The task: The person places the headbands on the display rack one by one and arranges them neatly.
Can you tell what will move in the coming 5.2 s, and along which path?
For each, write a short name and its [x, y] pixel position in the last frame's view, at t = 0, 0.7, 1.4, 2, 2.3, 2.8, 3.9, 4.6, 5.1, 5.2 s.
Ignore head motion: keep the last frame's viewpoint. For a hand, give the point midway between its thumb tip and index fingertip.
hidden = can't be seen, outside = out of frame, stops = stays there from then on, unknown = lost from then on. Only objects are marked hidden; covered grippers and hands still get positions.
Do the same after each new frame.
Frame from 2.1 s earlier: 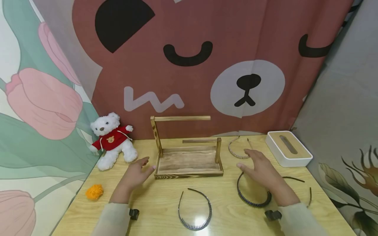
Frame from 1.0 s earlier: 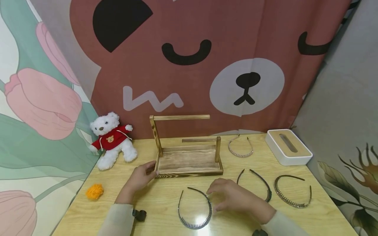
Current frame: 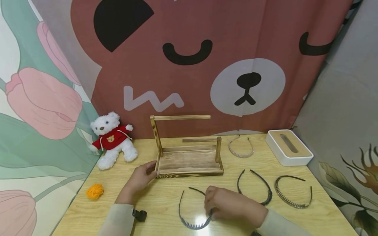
blue rhinestone headband: [196, 226] [187, 198] [193, 162] [186, 127] [183, 106] [173, 95] [159, 119] [155, 120] stops
right hand: [210, 219] [201, 208] [203, 172] [194, 138] [188, 118] [178, 106] [160, 123] [156, 123] [173, 135] [179, 141]

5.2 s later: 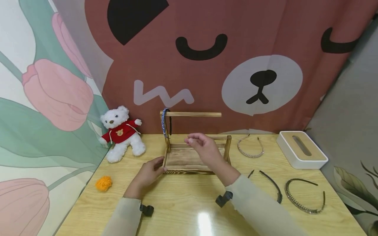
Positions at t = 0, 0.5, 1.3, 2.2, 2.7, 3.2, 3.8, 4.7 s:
dark navy toothed headband: [279, 199] [279, 199] [270, 205] [264, 156] [267, 146] [263, 134] [253, 104] [204, 87]
right hand: [189, 139] [234, 172] [274, 209] [266, 168] [268, 152] [265, 142] [255, 114] [207, 93]

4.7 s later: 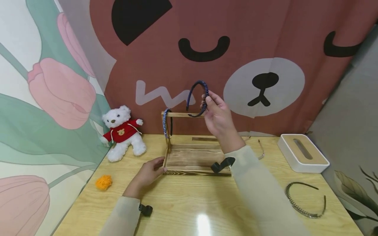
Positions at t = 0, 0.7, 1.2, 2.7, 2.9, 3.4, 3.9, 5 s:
dark navy toothed headband: [205, 88] [183, 106] [175, 117] stops
pale pink beaded headband: [261, 157] [261, 157] [261, 157] [261, 157] [261, 157] [261, 157] [255, 158] [268, 127]
right hand: [208, 94] [185, 111] [175, 119] [245, 156] [261, 158] [262, 155] [257, 159] [266, 136]

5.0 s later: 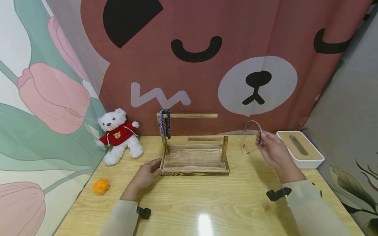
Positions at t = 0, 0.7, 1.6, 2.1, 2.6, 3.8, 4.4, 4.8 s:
pale pink beaded headband: [258, 125] [236, 93] [182, 108] [175, 115] stops
right hand: [262, 134] [239, 104] [185, 118] [176, 123] [175, 122] [220, 154] [277, 171] [273, 170]

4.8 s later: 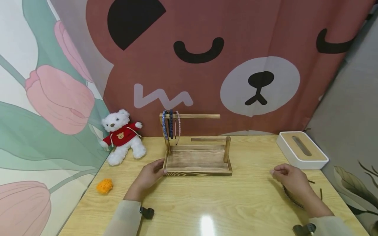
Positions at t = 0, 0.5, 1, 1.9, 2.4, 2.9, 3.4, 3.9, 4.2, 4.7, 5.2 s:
black and silver rhinestone headband: [294, 201] [294, 202] [263, 189] [252, 182] [252, 182] [256, 162] [263, 135] [252, 109] [241, 101] [213, 107] [193, 112]
right hand: [276, 171] [279, 180] [251, 174] [265, 186] [262, 186] [263, 171] [269, 143] [257, 115] [246, 107] [220, 113] [198, 120]

